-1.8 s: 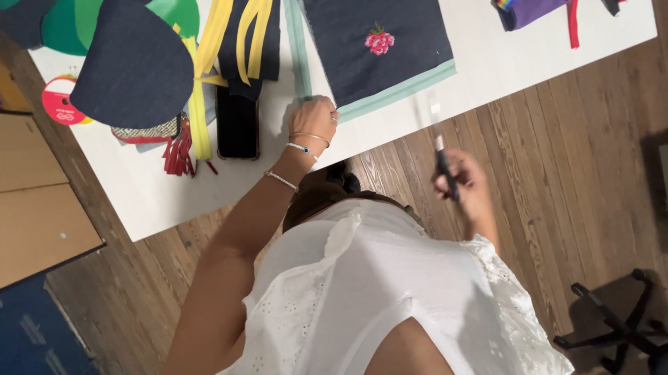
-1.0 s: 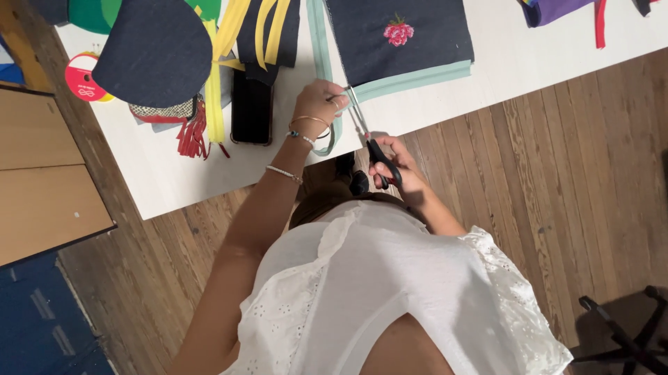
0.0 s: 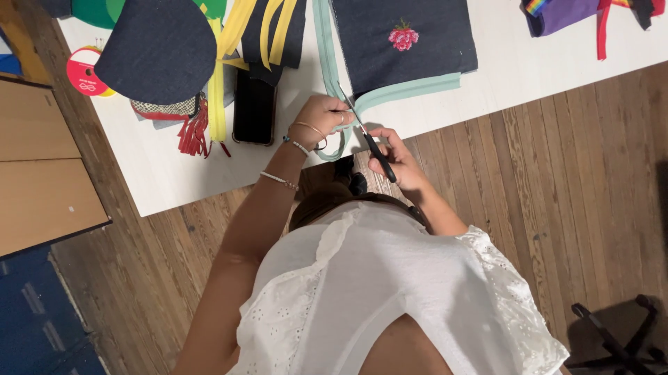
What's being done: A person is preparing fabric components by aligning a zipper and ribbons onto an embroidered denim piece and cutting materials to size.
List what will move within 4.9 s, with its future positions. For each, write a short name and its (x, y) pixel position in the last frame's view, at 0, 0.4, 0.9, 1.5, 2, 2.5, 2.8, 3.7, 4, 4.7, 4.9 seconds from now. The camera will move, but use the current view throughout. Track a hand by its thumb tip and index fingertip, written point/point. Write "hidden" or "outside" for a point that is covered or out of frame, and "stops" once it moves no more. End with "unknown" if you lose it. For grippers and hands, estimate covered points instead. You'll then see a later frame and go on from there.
red and black scissors: (367, 136) (479, 90) (512, 57) stops
flower-embroidered denim piece: (403, 35) (403, 35) (403, 35) (403, 35) (403, 35) (398, 33) (412, 43) (408, 35) (419, 49) stops
short mint zipper piece: (407, 89) (395, 89) (401, 91) (413, 15) (403, 12) (399, 11) (421, 24) (435, 41) stops
long mint zipper tape: (329, 57) (313, 56) (318, 38) stops
rounded denim piece: (159, 47) (159, 47) (159, 47) (159, 47) (159, 47) (159, 47) (159, 47) (155, 52) (155, 43) (142, 41) (128, 14)
left hand: (351, 115)/(346, 110) (293, 112)/(292, 114) (347, 107)/(345, 103) (354, 32)/(355, 31) (343, 24)/(343, 20) (381, 80)/(377, 61) (386, 53)/(390, 15) (191, 80)/(183, 68) (189, 82)/(182, 59) (170, 56)/(169, 46) (105, 38)/(104, 15)
right hand: (366, 162)/(371, 135) (471, 116)/(482, 93) (462, 87)/(456, 69) (470, 4)/outside outside (454, 19)/outside (416, 100)/(429, 87) (383, 125)/(390, 95) (388, 136)/(395, 106) stops

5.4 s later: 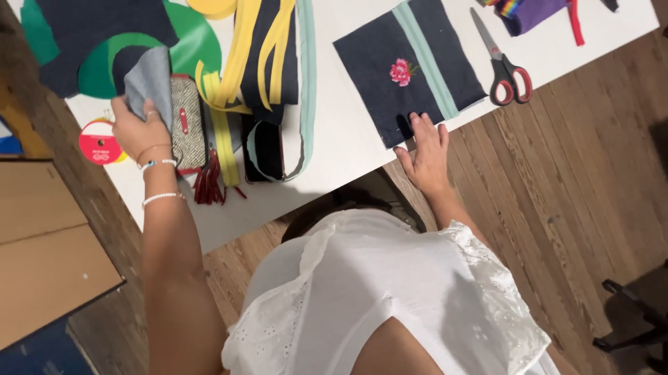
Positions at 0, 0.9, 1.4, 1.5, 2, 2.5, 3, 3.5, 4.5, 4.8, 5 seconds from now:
rounded denim piece: (146, 85) (142, 86) (141, 86) (141, 85) (147, 72) (162, 96) stops
yellow ribbon roll: (213, 5) (213, 5) (213, 5) (213, 5) (213, 5) (213, 5) outside (319, 66) (332, 111) (318, 156) (311, 157)
left hand: (146, 100)/(130, 100) (126, 104)/(131, 111) (127, 103)/(130, 110) (126, 103)/(130, 110) (144, 100)/(150, 107) (227, 21)/outside outside (299, 68)/(327, 40) (327, 107)/(315, 83) (315, 144)/(309, 115) (314, 146)/(321, 122)
right hand: (399, 148)/(413, 117) (397, 148)/(402, 123) (396, 147)/(413, 117) (396, 146)/(414, 119) (395, 144)/(403, 127) (395, 140)/(409, 115) (392, 139)/(406, 119) (392, 134)/(403, 119) (356, 110)/(361, 112) (342, 131)/(343, 134) (340, 117)/(338, 119)

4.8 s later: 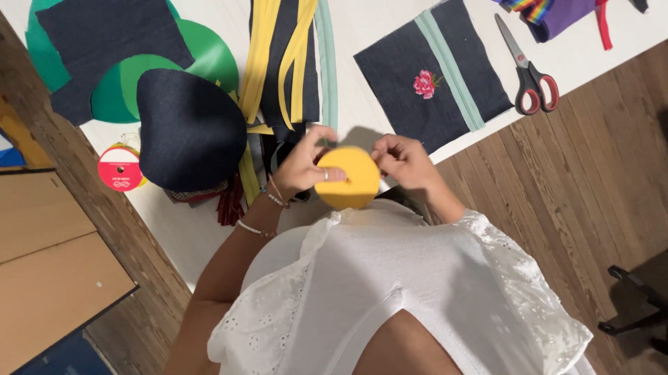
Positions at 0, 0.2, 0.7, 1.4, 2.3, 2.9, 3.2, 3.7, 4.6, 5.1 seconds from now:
red and black scissors: (524, 67) (524, 67) (524, 67) (524, 67) (524, 67) (524, 67) (524, 67) (524, 67) (534, 67) (391, 76)
yellow ribbon roll: (347, 178) (339, 180) (316, 158) (346, 101) (367, 3) outside stops
left hand: (345, 168)/(336, 136) (347, 174)/(351, 146) (320, 150)/(324, 126) (348, 109)/(368, 89) (347, 66)/(350, 53) (363, 40)/(354, 49) (366, 43)/(356, 45) (365, 39)/(354, 42) (349, 24)/(348, 37) (349, 12)/(351, 15)
right hand: (373, 154)/(373, 157) (369, 139)/(367, 140) (354, 9)/(351, 19) (406, 112)/(409, 109) (430, 141)/(428, 150) (431, 147)/(432, 157) (430, 151)/(435, 160) (431, 151)/(436, 158) (533, 95)/(555, 76) (389, 125)/(399, 96)

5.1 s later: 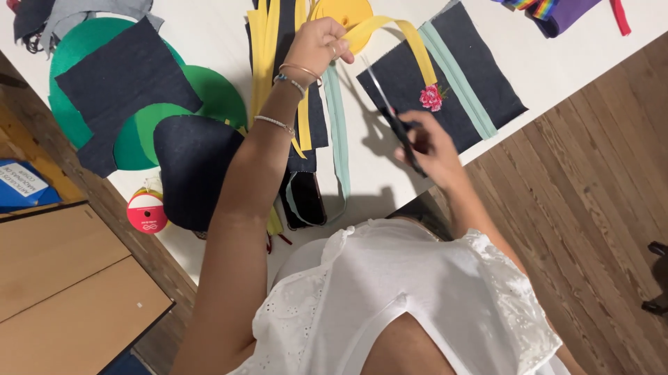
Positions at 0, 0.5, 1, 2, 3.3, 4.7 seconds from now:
red and black scissors: (392, 117) (360, 78) (408, 76) (582, 66) (582, 66) (559, 62)
left hand: (345, 42)/(347, 45) (340, 47)/(348, 50) (339, 41)/(343, 45) (391, 113)/(395, 108) (374, 46)/(364, 50) (370, 40)/(368, 48)
right hand: (396, 153)/(403, 122) (383, 119)/(377, 83) (429, 104)/(423, 73) (406, 124)/(407, 132) (448, 162)/(451, 169) (554, 96)/(564, 72)

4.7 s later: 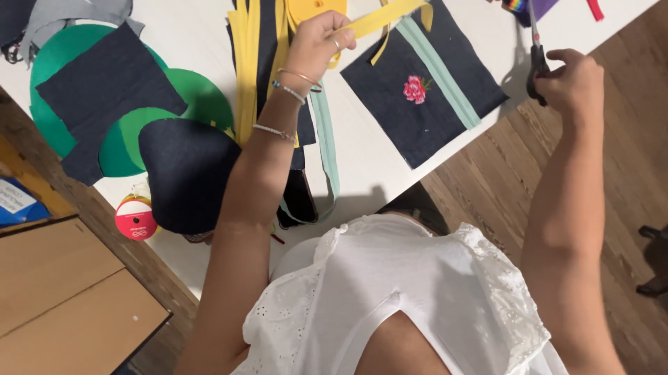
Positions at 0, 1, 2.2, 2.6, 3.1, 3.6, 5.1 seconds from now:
red and black scissors: (536, 50) (369, 85) (508, 54) stops
yellow ribbon strip: (382, 44) (382, 44) (380, 9) outside stops
yellow ribbon strip: hidden (389, 29) outside hidden hidden hidden hidden
left hand: (350, 36)/(348, 44) (348, 58)/(352, 63) (317, 66)/(326, 67) (342, 60)/(344, 33) (334, 73)/(350, 72) (325, 48)/(324, 55) (332, 74)/(330, 85)
right hand: (534, 84)/(543, 61) (378, 122)/(381, 86) (391, 1)/outside (355, 53)/(368, 55) (419, 16)/(410, 11) outside outside

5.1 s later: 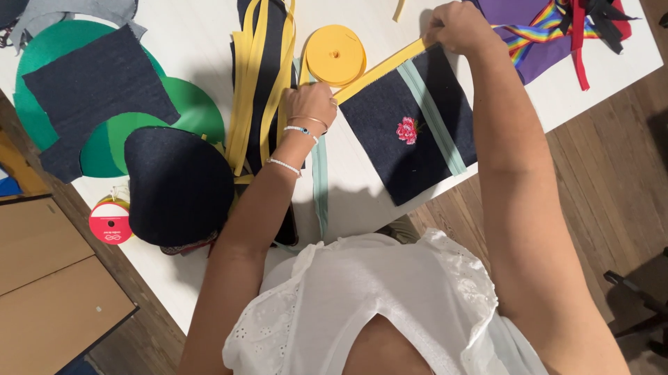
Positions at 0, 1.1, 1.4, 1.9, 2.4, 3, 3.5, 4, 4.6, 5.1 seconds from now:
left hand: (330, 98)/(326, 109) (342, 94)/(345, 101) (317, 104)/(329, 109) (328, 84)/(334, 94) (330, 94)/(328, 108) (325, 98)/(329, 110) (335, 134)/(339, 139) (358, 158)/(354, 157) (386, 80)/(390, 90) (417, 57)/(412, 61)
right hand: (426, 39)/(429, 39) (350, 92)/(359, 91) (402, 64)/(403, 66) (446, 29)/(448, 27) (445, 32)/(442, 33) (454, 26)/(452, 36) (435, 202)/(444, 171) (368, 162)/(369, 162) (486, 149)/(481, 151) (506, 137)/(504, 141)

